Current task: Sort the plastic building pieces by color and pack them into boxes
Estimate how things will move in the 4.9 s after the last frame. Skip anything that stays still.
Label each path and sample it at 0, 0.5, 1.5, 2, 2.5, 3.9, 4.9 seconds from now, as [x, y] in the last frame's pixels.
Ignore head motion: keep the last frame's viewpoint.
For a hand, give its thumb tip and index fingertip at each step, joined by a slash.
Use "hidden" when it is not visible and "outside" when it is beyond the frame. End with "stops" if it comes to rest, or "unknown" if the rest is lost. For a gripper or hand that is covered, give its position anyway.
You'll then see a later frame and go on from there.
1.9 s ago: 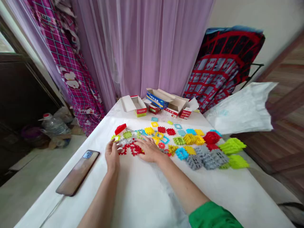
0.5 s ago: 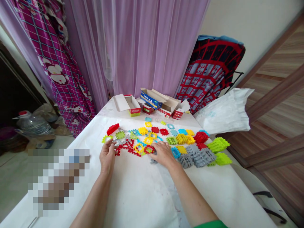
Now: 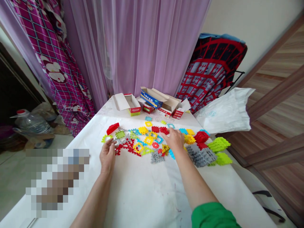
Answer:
red triangle pieces: [131, 147] [131, 147] [130, 148] [130, 146] [139, 152] stops
left hand: [114, 143]/[112, 140] [114, 143]/[112, 140] [113, 143]/[112, 140] [111, 144]/[109, 139] [115, 144]/[114, 140] [123, 143]/[122, 141] [123, 144]/[122, 141]
right hand: [162, 134]/[166, 132] [163, 131]/[169, 131] [132, 145]/[132, 142] [134, 146]/[134, 144] [145, 145]/[143, 142] [141, 133]/[142, 131] [149, 126]/[146, 128]

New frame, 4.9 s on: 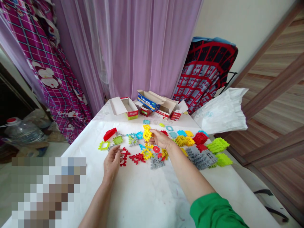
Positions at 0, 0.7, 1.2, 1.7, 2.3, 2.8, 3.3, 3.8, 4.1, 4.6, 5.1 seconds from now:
solid yellow square piece: [147, 135] [171, 131] [181, 132] [191, 134] stops
right hand: [148, 129]/[145, 131] [170, 136]/[169, 125] [195, 138]/[194, 131] [190, 138]/[189, 131] [185, 150]/[183, 142] [186, 148]/[184, 143] [188, 150]/[183, 150] [186, 153]/[181, 151] [188, 154]/[179, 149] [156, 146]/[151, 143] [149, 143]/[145, 138]

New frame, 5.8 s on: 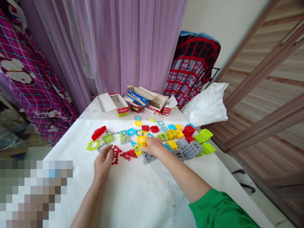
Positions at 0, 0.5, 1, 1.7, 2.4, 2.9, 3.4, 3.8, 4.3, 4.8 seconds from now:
yellow square frame piece: [142, 141] [167, 131] hidden hidden hidden hidden hidden hidden hidden hidden
yellow square frame piece: [144, 133] [144, 133] [144, 133] [144, 133] [142, 133] [153, 137] [151, 137] [150, 137] [180, 128] hidden
right hand: [142, 149]/[146, 143] [170, 136]/[164, 127] unknown

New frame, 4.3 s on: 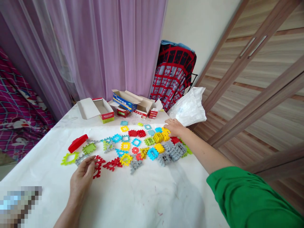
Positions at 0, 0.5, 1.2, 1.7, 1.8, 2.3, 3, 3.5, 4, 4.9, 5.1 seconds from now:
yellow square window piece: [125, 146] [125, 146] [125, 146] [125, 146] [124, 144] [129, 149] [125, 147] [161, 131] [165, 135] hidden hidden
right hand: [169, 135]/[164, 128] [169, 138]/[164, 130] [149, 137]/[146, 135] [128, 151]/[126, 147] [128, 147]/[127, 146] [134, 139]/[131, 139] [125, 151]/[129, 145] [164, 136]/[159, 130] [169, 133]/[163, 133] [136, 152]/[134, 149] [125, 168]/[126, 157]

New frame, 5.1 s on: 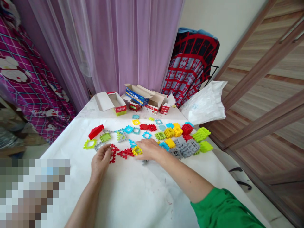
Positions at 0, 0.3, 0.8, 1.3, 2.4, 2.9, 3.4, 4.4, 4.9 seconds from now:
yellow square frame piece: [137, 151] [137, 148] [177, 127] [178, 126] hidden hidden hidden hidden hidden
yellow square frame piece: [136, 122] [136, 122] [136, 122] [136, 122] [136, 122] [134, 119] [176, 124] [173, 129] [176, 128]
right hand: [136, 157]/[137, 147] [138, 154]/[138, 144] [178, 130]/[180, 124] [178, 131]/[179, 125] [142, 129]/[141, 128] [134, 123]/[133, 121] [178, 120]/[173, 121] [178, 133]/[171, 128] [175, 128]/[170, 124]

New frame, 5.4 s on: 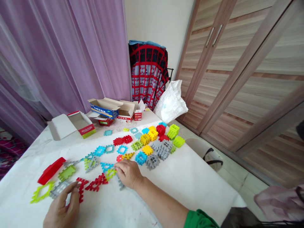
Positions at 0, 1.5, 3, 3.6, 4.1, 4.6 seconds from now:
right hand: [117, 170]/[112, 170] [111, 179]/[108, 178] [123, 170]/[116, 170] [129, 173]/[126, 168] [122, 185]/[124, 173] [128, 183]/[124, 174]

